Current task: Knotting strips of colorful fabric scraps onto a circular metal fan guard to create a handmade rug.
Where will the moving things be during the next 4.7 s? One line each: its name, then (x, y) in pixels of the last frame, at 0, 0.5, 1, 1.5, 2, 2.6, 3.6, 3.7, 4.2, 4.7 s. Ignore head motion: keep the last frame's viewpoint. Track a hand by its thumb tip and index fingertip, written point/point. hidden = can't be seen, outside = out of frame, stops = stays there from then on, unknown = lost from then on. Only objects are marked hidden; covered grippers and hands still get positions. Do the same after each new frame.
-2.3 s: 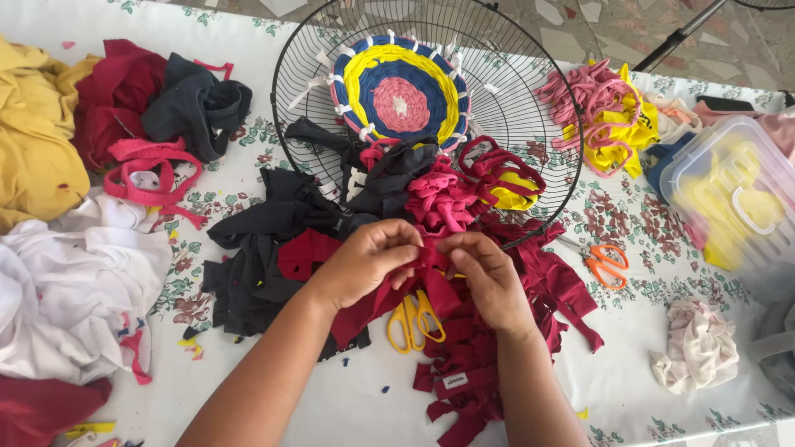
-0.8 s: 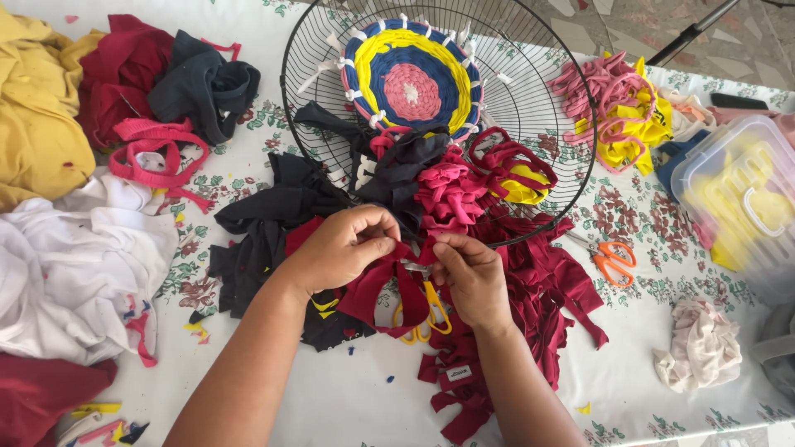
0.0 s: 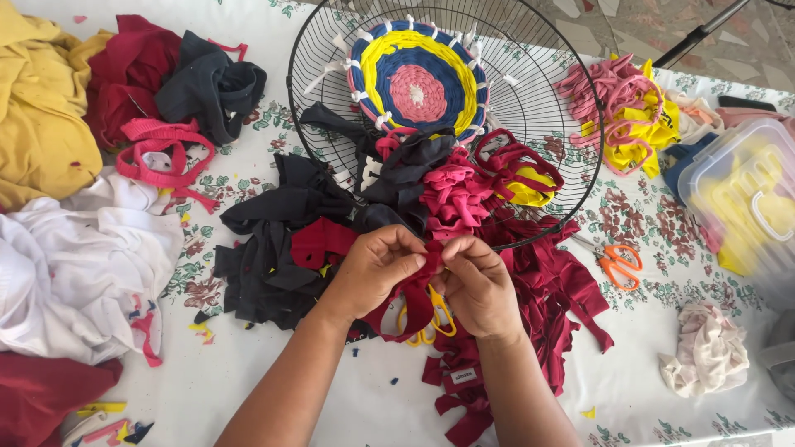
dark red fabric strip: (424, 267) (423, 265) (422, 270) (420, 270) (413, 279) (414, 277) (417, 294) (418, 292) (419, 270) (423, 262)
left hand: (424, 264)/(424, 253) (417, 252)/(413, 244) (426, 261)/(427, 253) (419, 267)/(417, 260) (417, 259)/(424, 253) (416, 269)/(417, 259) (416, 287)/(416, 280) (421, 289)/(423, 280) (431, 295)/(429, 268) (428, 290)/(437, 230)
right hand: (451, 255)/(446, 255) (445, 258)/(452, 243) (436, 258)/(441, 236) (437, 260)/(448, 230) (422, 267)/(434, 263) (428, 270)/(454, 241) (428, 284)/(451, 228) (434, 278)/(460, 225) (451, 258)/(455, 229) (475, 236)/(474, 222)

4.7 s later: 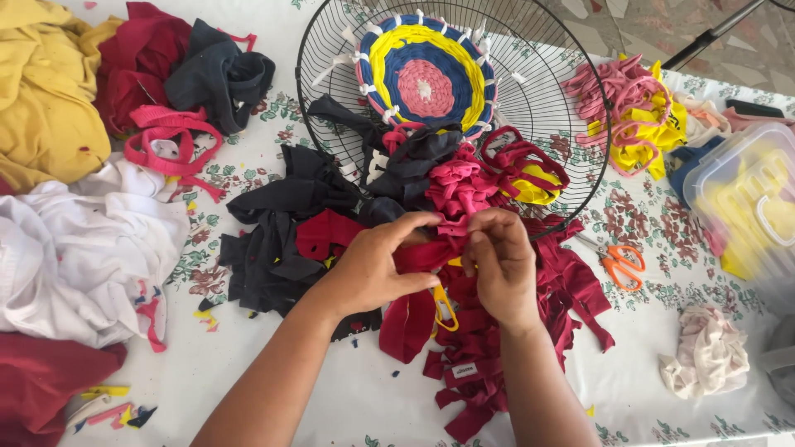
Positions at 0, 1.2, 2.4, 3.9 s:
dark red fabric strip: (425, 257) (464, 230) (438, 235) (440, 232)
left hand: (430, 285)/(440, 226) (417, 234)/(426, 236) (418, 230)/(426, 231) (438, 227)/(429, 220)
right hand: (478, 233)/(477, 219) (573, 202)/(585, 189) (456, 221)/(448, 205) (451, 218)/(449, 221)

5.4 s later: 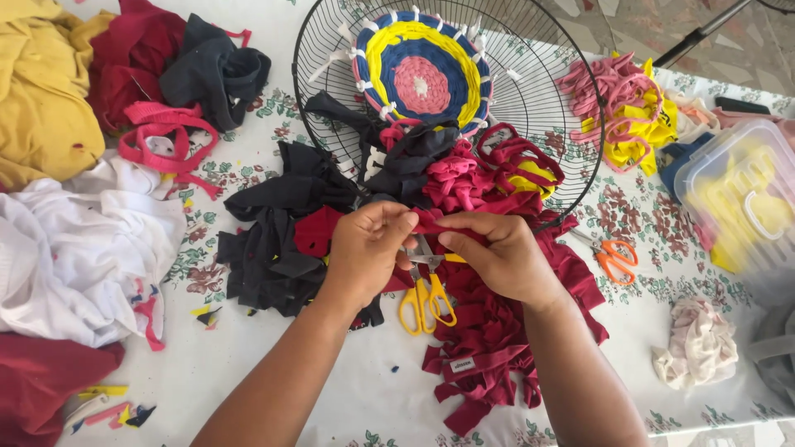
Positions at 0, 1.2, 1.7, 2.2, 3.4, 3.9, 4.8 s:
dark red fabric strip: (427, 222) (428, 229) (431, 233) (425, 237) (431, 232) (415, 228) (415, 241)
left hand: (413, 222)/(414, 218) (420, 221)/(423, 224) (425, 222)/(431, 232) (418, 225)/(422, 232) (416, 229)/(407, 226) (417, 237)/(421, 240) (417, 234)/(405, 215)
right hand: (448, 242)/(438, 228) (429, 234)/(431, 230) (443, 232)/(443, 223) (429, 238)/(432, 236) (441, 227)/(434, 227) (426, 242)/(426, 228) (433, 254)/(426, 239)

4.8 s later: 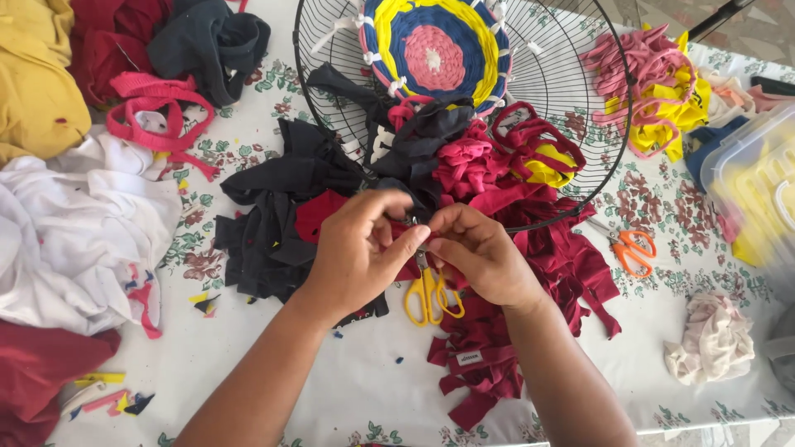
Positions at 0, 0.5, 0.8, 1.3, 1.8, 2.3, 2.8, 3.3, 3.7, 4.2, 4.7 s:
dark red fabric strip: (420, 233) (418, 237) (428, 233) (430, 241) (433, 220) (441, 234) (440, 225) (467, 190) (504, 206) (508, 208) (518, 162)
left hand: (423, 227)/(410, 207) (403, 228)/(402, 232) (414, 230)/(413, 238) (407, 246)/(412, 233) (384, 229)/(385, 201) (424, 249)/(432, 238) (407, 230)/(413, 237) (435, 191)/(408, 233) (477, 221)/(465, 283) (478, 241)/(455, 289) (501, 205)/(484, 220)
right hand: (438, 247)/(431, 230) (436, 238)/(429, 237) (446, 235)/(444, 238) (453, 247)/(448, 233) (483, 220)/(480, 211) (461, 237)/(449, 214) (461, 199)/(464, 227) (533, 99)/(530, 124) (570, 109)/(558, 125) (590, 88)/(563, 102) (571, 53)/(495, 103)

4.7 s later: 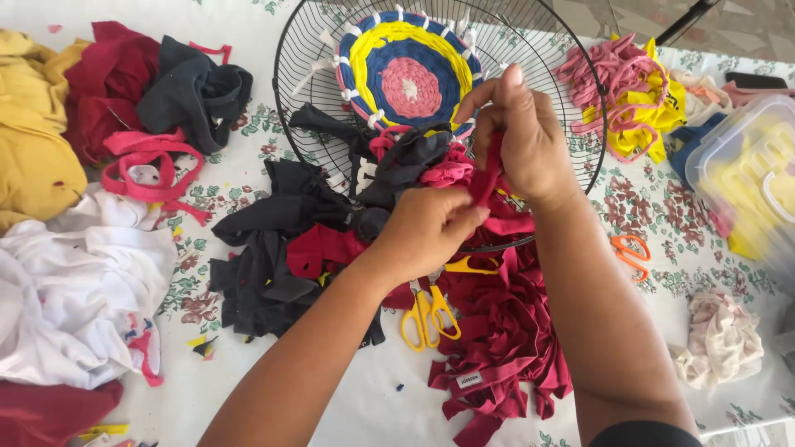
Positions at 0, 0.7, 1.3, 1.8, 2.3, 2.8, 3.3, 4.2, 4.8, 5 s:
dark red fabric strip: (488, 174) (468, 206) (492, 213) (506, 199) (477, 154) (448, 134) (472, 182) (489, 214) (444, 144) (449, 153)
left hand: (478, 216)/(464, 232) (432, 231)/(424, 261) (506, 257)/(480, 310) (524, 241)/(497, 287) (441, 180)/(409, 107) (411, 104)/(424, 117) (430, 162)/(426, 211) (451, 242)/(435, 301) (453, 190)/(417, 108) (464, 174)/(457, 158)
right hand: (521, 71)/(461, 121) (571, 111)/(541, 145) (561, 105)/(544, 122) (567, 106)/(547, 113) (515, 63)/(494, 96) (480, 123)/(486, 177) (545, 103)/(534, 124) (571, 120)/(547, 126) (471, 123)/(459, 135) (475, 160)/(473, 149)

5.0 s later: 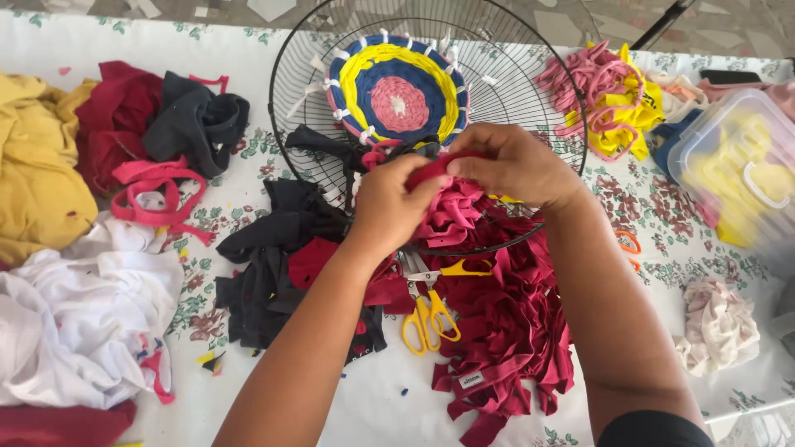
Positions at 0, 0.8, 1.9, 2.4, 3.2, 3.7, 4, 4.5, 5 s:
dark red fabric strip: (431, 169) (451, 182) (438, 178) (443, 217) (469, 220) (463, 208) (386, 172) (387, 141) (379, 187)
left hand: (447, 187)/(439, 172) (432, 221)/(422, 230) (424, 214)/(429, 231) (446, 225)/(435, 250) (463, 268)/(461, 286) (425, 205)/(431, 228) (350, 100)/(359, 121) (363, 108)/(379, 117) (320, 129)/(333, 140)
right hand: (455, 173)/(453, 163) (491, 118)/(495, 141) (505, 107)/(482, 121) (466, 156)/(462, 179) (502, 128)/(499, 135) (506, 153)/(515, 162) (419, 161)/(400, 157) (388, 166)/(391, 147) (411, 190)/(429, 217)

